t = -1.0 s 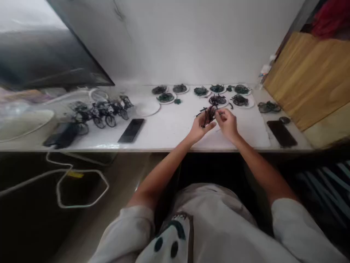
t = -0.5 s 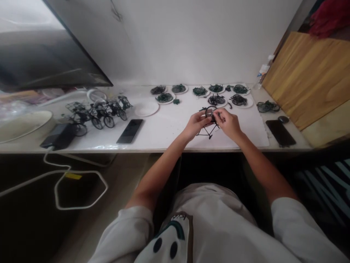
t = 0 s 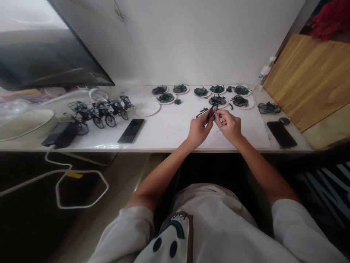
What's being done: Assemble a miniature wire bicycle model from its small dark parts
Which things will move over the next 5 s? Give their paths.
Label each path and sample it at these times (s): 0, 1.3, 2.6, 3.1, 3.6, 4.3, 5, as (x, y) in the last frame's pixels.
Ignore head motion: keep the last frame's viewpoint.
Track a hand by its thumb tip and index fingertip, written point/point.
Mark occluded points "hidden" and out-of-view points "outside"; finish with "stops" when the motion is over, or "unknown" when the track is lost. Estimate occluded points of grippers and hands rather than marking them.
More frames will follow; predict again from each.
miniature black bicycle frame with wheel: (211, 115) (212, 114) (212, 114) (213, 113) (211, 116) (209, 122) (209, 119)
left hand: (212, 119)/(213, 110) (210, 119)/(210, 109) (211, 120)/(210, 108) (209, 120)/(209, 106) (211, 121)/(211, 108) (210, 120)/(213, 121) (211, 119)/(211, 110)

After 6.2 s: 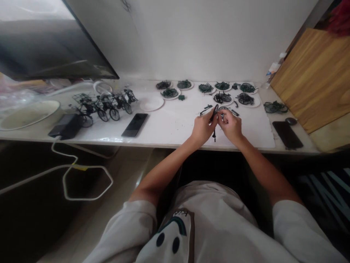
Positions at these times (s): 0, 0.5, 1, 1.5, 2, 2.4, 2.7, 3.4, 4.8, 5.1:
left hand: (216, 116)/(217, 111) (215, 117)/(216, 107) (215, 116)/(215, 105) (215, 116)/(216, 107) (214, 116)/(215, 107) (214, 116)/(216, 104) (214, 117)/(218, 106) (214, 116)/(220, 106) (213, 115)/(215, 106) (214, 115)/(216, 107)

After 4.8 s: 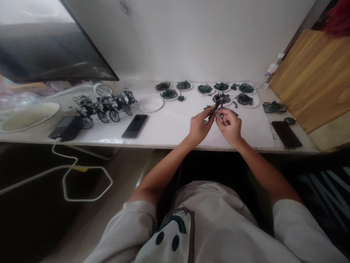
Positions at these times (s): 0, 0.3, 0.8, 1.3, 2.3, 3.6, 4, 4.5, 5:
miniature black bicycle frame with wheel: (214, 112) (215, 112) (214, 113) (214, 113) (217, 117) (216, 119) (217, 119) (215, 119) (209, 115)
left hand: (213, 115)/(214, 107) (213, 116)/(215, 107) (212, 116)/(215, 107) (214, 116)/(213, 106) (217, 117)/(219, 110) (216, 117)/(218, 109) (216, 117)/(219, 110) (216, 117)/(214, 107) (206, 109)/(205, 109)

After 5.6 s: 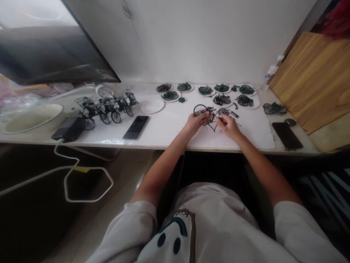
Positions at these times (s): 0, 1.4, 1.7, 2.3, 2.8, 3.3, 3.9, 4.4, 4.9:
miniature black bicycle frame with wheel: (207, 118) (189, 111) (190, 116) (195, 118) (196, 119) (196, 120) (196, 121) (196, 120) (191, 119)
left hand: (210, 112)/(207, 111) (188, 105)/(185, 107) (193, 108)/(188, 110) (191, 111)/(186, 110) (196, 115)/(191, 114) (193, 117)/(193, 117) (193, 118)/(193, 117) (192, 117)/(193, 116) (191, 113)/(193, 111)
right hand: (216, 120)/(218, 122) (220, 120)/(220, 119) (229, 120)/(227, 115) (229, 119)/(229, 116) (229, 119)/(230, 117) (228, 119)/(229, 117) (227, 118)/(229, 116) (228, 115)/(229, 116) (232, 110)/(231, 113)

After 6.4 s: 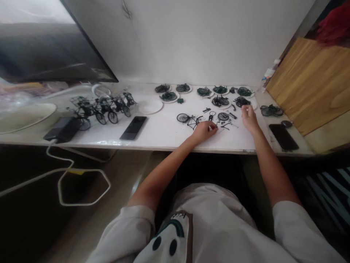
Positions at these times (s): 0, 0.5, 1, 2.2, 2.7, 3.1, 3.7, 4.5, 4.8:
left hand: (216, 130)/(217, 130) (215, 128)/(215, 128) (215, 127)/(215, 128) (217, 128)/(215, 127) (217, 128)/(215, 127) (217, 128)/(215, 127) (216, 127)/(215, 127) (218, 125)/(212, 124) (220, 124)/(214, 124)
right hand: (242, 106)/(239, 109) (232, 118)/(235, 119) (231, 126)/(235, 125) (234, 125)/(234, 127) (234, 121)/(232, 123) (232, 127)/(232, 127) (235, 125)/(233, 125) (222, 117)/(221, 120) (219, 118)/(220, 120)

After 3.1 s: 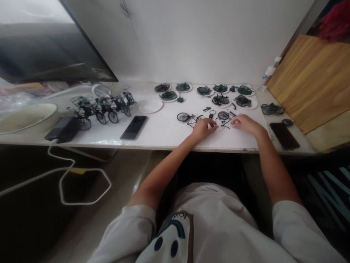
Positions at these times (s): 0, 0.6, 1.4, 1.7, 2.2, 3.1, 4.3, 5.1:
left hand: (217, 127)/(215, 126) (217, 126)/(215, 126) (219, 124)/(212, 123) (221, 123)/(214, 123) (220, 123)/(216, 125) (215, 118)/(213, 126) stops
right hand: (233, 126)/(232, 126) (236, 124)/(233, 124) (223, 116)/(221, 119) (220, 117)/(220, 119) (216, 119)/(217, 122) (214, 120)/(216, 119) (211, 123)/(212, 114) (211, 124)/(212, 113)

